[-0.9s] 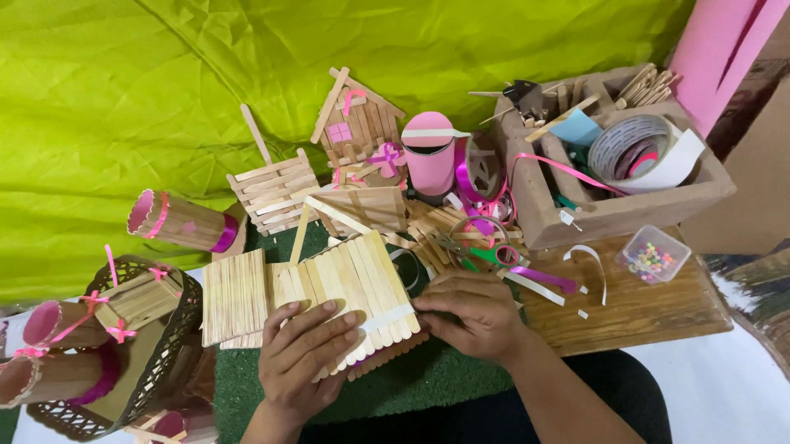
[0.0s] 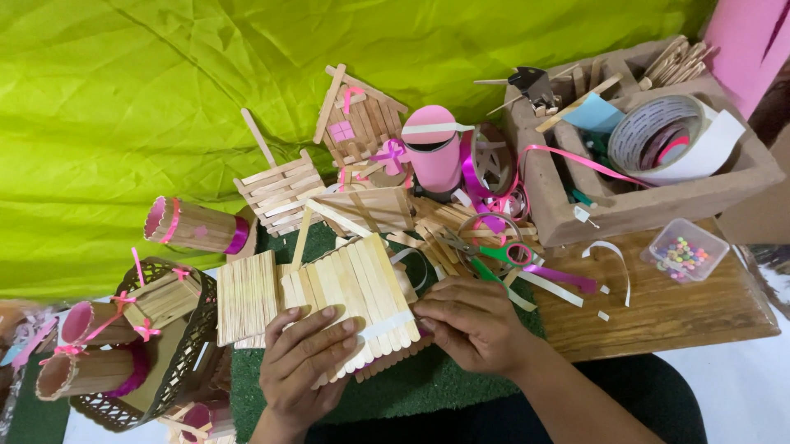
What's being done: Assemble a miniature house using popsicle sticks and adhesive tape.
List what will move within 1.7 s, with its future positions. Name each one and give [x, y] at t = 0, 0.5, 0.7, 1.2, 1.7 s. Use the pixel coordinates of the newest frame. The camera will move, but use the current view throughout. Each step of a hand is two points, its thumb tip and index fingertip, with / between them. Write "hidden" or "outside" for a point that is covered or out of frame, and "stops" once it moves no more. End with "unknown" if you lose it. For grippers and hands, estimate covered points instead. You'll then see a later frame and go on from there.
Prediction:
right hand: [425, 323]/[415, 309] [410, 331]/[414, 310] [414, 331]/[414, 310] [416, 331]/[416, 310] [421, 329]/[416, 310]

